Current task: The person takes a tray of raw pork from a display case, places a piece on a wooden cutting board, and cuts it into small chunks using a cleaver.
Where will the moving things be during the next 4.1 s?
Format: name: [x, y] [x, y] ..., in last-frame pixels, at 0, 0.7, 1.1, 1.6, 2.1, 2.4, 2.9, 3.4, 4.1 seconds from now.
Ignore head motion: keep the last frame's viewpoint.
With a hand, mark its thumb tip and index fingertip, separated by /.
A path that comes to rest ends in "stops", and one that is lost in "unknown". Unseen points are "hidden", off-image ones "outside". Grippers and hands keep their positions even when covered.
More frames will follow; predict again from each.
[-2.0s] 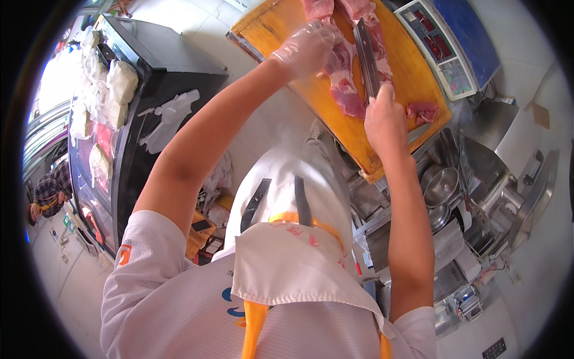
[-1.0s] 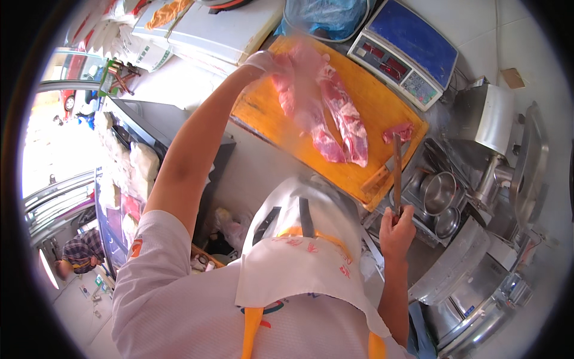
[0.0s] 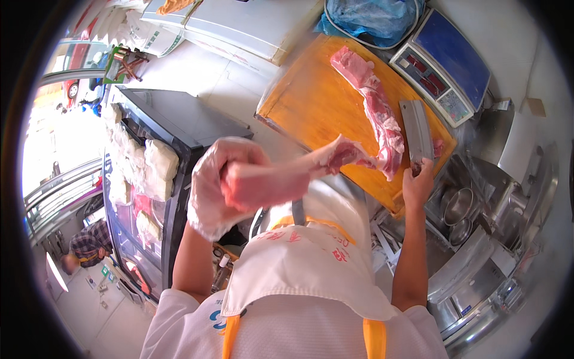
steel cleaver: [416, 135] [380, 163] [365, 132] [419, 139] [419, 146] [419, 146] hidden hidden hidden
lean raw pork strip: [300, 171] [290, 175] [272, 207] [175, 203] [211, 338] [259, 347] outside outside [217, 352]
left hand: [274, 195]/[252, 162] [266, 204]/[240, 178] [261, 235]/[225, 209] [201, 283]/[93, 240] outside/[173, 354] outside outside outside outside
right hand: [411, 168]/[421, 159] [375, 197]/[382, 199] [357, 166]/[364, 164] [409, 172]/[419, 163] [298, 236]/[276, 218] [267, 298]/[254, 289] [268, 342]/[266, 339] [256, 351]/[253, 349] [219, 343]/[216, 339]

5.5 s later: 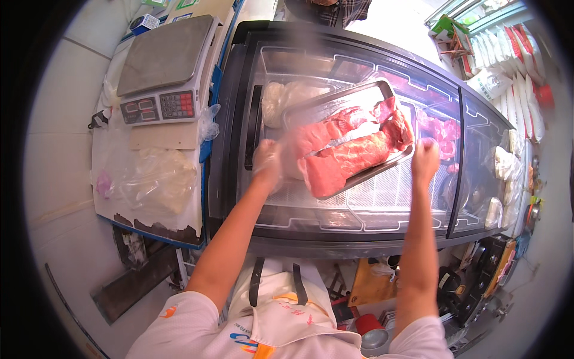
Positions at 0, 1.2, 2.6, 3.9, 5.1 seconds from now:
lean raw pork strip: [343, 125] [373, 200] [332, 159] [387, 171] [387, 171]
rectangular steel tray: [348, 137] [372, 212] [326, 174] [386, 183] [386, 183]
thick red pork slab: [357, 157] [373, 240] [326, 190] [388, 197] [388, 197]
sliding glass display case lid: [357, 144] [362, 151] [439, 176] [429, 166] [392, 136]
left hand: [285, 146]/[281, 149] [256, 143]/[260, 146] [296, 140]/[299, 139] [343, 155]/[342, 159] [360, 262]/[370, 252]
right hand: [418, 141]/[422, 148] [371, 256]/[380, 243] [318, 202]/[319, 193] [392, 180]/[409, 173] [270, 211]/[283, 198]

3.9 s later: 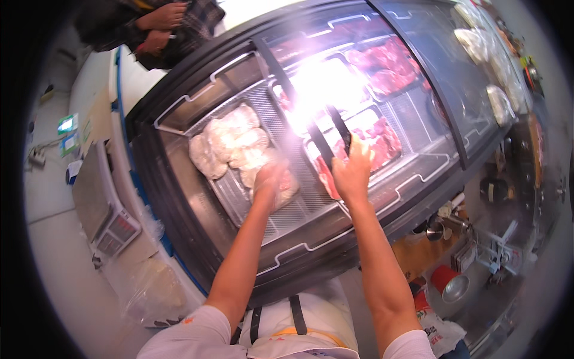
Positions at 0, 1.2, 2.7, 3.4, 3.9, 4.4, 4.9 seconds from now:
sliding glass display case lid: [381, 103] [319, 105] [319, 105] [319, 105] [319, 105] hidden hidden
small pork fat scrap: hidden hidden hidden [537, 148] [537, 148] [536, 148] [536, 127]
left hand: [282, 165]/[286, 168] [305, 318]/[318, 298] [499, 276]/[497, 272] [498, 223]/[497, 221] [528, 166]/[526, 166] [531, 138]/[530, 136] [535, 127]/[532, 122]
right hand: [340, 158]/[354, 135] [227, 283]/[231, 265] [492, 308]/[491, 308] [524, 237]/[521, 240] [539, 161]/[537, 164] [534, 150]/[535, 151] [537, 156]/[535, 160]

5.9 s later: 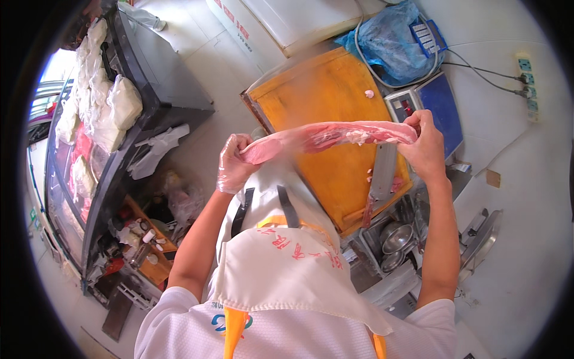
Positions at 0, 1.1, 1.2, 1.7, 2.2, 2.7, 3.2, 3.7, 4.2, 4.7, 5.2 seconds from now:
steel cleaver: [383, 175] [383, 175] [383, 175] [383, 175] [383, 175] [381, 176] [367, 184] [369, 191] [352, 183] [365, 154] [366, 165]
left hand: [263, 161]/[249, 148] [261, 96]/[263, 84] [270, 86]/[272, 76] [267, 93]/[272, 83] [260, 95]/[266, 81] [346, 161]/[357, 149] [358, 162]/[361, 153] [362, 149]/[366, 148] [346, 165]/[358, 165] [347, 167]/[356, 168] [358, 161]/[364, 160]
right hand: [400, 140]/[413, 123] [363, 164]/[369, 156] [362, 167]/[368, 161] [361, 175]/[369, 167] [377, 176]/[386, 172] [377, 211]/[386, 209] [356, 209]/[357, 213] [352, 215]/[354, 219] [337, 207]/[341, 212] [347, 178]/[351, 181] [354, 193]/[356, 197]

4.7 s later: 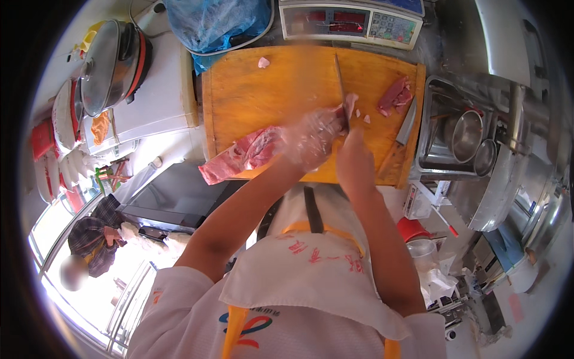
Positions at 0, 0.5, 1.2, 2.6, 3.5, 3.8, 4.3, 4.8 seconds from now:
steel cleaver: [343, 94] [348, 111] [347, 82] [339, 132] [347, 103] [331, 111] [343, 116] [317, 106]
marbled raw pork strip: [274, 144] [269, 143] [268, 144] [265, 144] [261, 145] stops
left hand: [335, 131]/[344, 122] [325, 129]/[328, 123] [326, 130]/[330, 120] [325, 133]/[323, 125] [322, 130]/[320, 124] [322, 134]/[323, 129] [306, 137]/[310, 125] [313, 138]/[316, 128]
right hand: [343, 142]/[352, 140] [356, 158]/[363, 158] [349, 119]/[357, 120] [348, 178]/[354, 175] [352, 151]/[361, 152] [338, 153]/[344, 151] [351, 163]/[358, 163] [330, 153]/[337, 148]

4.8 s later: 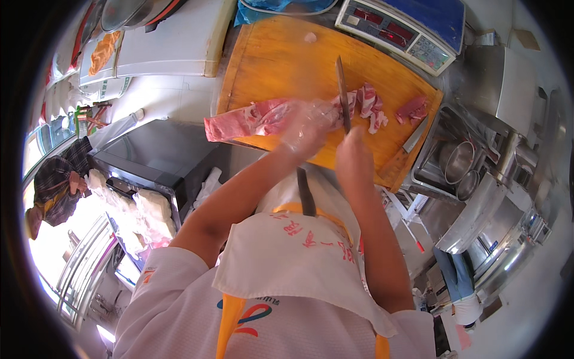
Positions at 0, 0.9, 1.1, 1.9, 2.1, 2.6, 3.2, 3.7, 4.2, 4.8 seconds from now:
steel cleaver: [343, 95] [345, 93] [357, 76] [334, 90] [341, 115] [338, 108] [348, 111] [322, 94] [324, 94] [323, 81]
marbled raw pork strip: [272, 117] [269, 118] [268, 117] [267, 117] [265, 118] [264, 116] [257, 120] stops
left hand: [330, 123]/[337, 115] [326, 123]/[334, 118] [326, 121]/[333, 115] [320, 119]/[325, 115] [321, 119]/[325, 115] [319, 121]/[323, 116] [305, 115]/[304, 109] [310, 114]/[308, 112] [315, 112]/[314, 105] [314, 113]/[313, 114]
right hand: [342, 141]/[350, 139] [345, 134]/[352, 130] [356, 112]/[364, 108] [334, 135]/[342, 132] [340, 156]/[348, 153] [339, 142]/[348, 141] [344, 153]/[352, 146] [323, 140]/[330, 135] [324, 142]/[335, 132] [322, 132]/[330, 127]

